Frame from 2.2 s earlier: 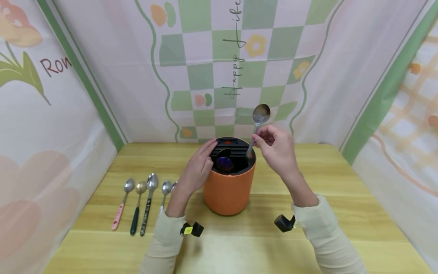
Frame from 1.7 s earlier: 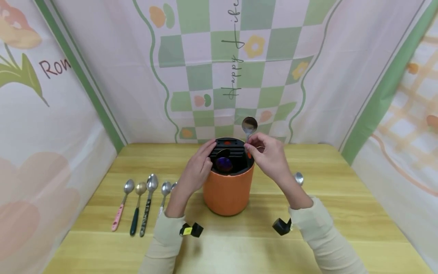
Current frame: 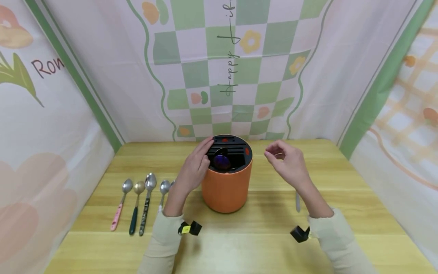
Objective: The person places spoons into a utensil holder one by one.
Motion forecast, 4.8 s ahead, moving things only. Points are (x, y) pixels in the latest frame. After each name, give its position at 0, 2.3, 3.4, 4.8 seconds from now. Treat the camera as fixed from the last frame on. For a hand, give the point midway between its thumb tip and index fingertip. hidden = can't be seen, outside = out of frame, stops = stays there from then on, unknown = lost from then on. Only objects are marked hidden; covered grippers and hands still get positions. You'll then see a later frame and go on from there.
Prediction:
all-silver metal spoon: (298, 199) (297, 188) (299, 182) (287, 159)
right hand: (275, 153) (306, 193) (307, 184) (294, 162)

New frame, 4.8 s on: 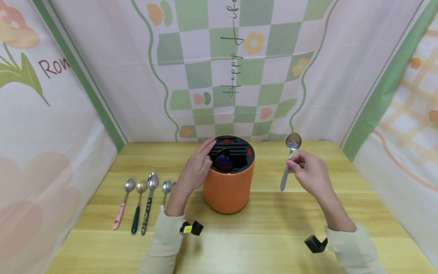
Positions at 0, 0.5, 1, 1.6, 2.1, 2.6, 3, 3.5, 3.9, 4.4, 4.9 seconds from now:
all-silver metal spoon: (289, 160) (280, 149) (269, 139) (253, 132) (243, 142) (243, 151) hidden hidden hidden hidden hidden
right hand: (297, 163) (287, 154) (276, 144) (259, 139) (251, 152) (249, 156) (248, 158) (255, 148) (252, 140) (250, 139) (247, 143)

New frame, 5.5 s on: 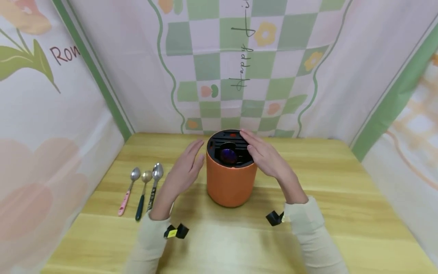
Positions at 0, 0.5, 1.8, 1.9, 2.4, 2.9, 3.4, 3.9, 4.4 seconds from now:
large spoon with black patterned handle: (153, 191) (153, 191) (155, 190) (155, 188) (160, 176) (173, 162) (189, 136) (203, 117) (215, 129)
left hand: (212, 147) (188, 181) (162, 198) (162, 197) (170, 183) (185, 171) (202, 147) (215, 130) (226, 143)

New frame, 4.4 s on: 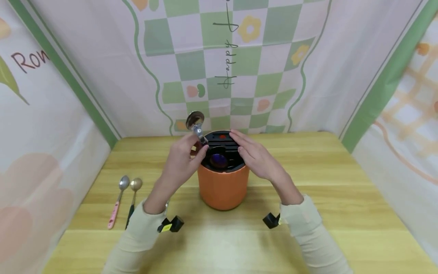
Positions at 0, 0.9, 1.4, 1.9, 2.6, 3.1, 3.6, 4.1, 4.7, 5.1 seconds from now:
spoon with white handle: (166, 203) (166, 203) (166, 203) (166, 203) (166, 203) (166, 203) (168, 199) (171, 199) (179, 189) (180, 179)
left hand: (215, 147) (222, 150) (208, 154) (188, 168) (175, 192) (176, 206) (176, 206) (181, 205) (189, 195) (193, 184)

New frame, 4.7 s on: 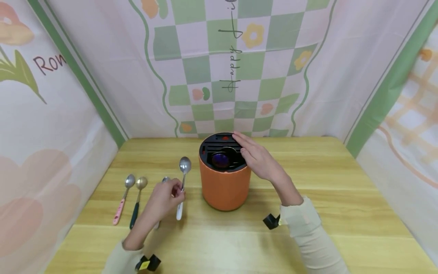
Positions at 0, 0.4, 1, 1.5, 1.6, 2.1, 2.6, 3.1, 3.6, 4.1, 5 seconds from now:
spoon with white handle: (183, 187) (184, 177) (186, 152) (193, 137) (196, 136) (209, 140) (208, 141) hidden hidden hidden hidden
left hand: (193, 194) (196, 183) (200, 159) (208, 143) (210, 142) (221, 150) (222, 152) (223, 151) (221, 151) (208, 159) (180, 184)

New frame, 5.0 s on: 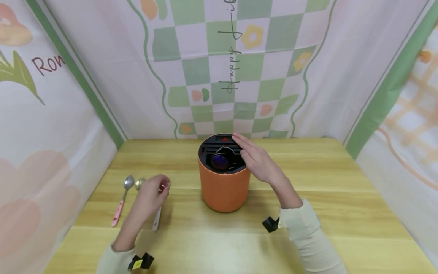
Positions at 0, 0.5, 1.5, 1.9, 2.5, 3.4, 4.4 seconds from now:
spoon with white handle: (158, 215) (162, 203) (164, 200) (168, 191) (178, 180) (186, 165) (193, 142)
left hand: (179, 185) (170, 199) (172, 204) (178, 193) (188, 183) (197, 170) (205, 146)

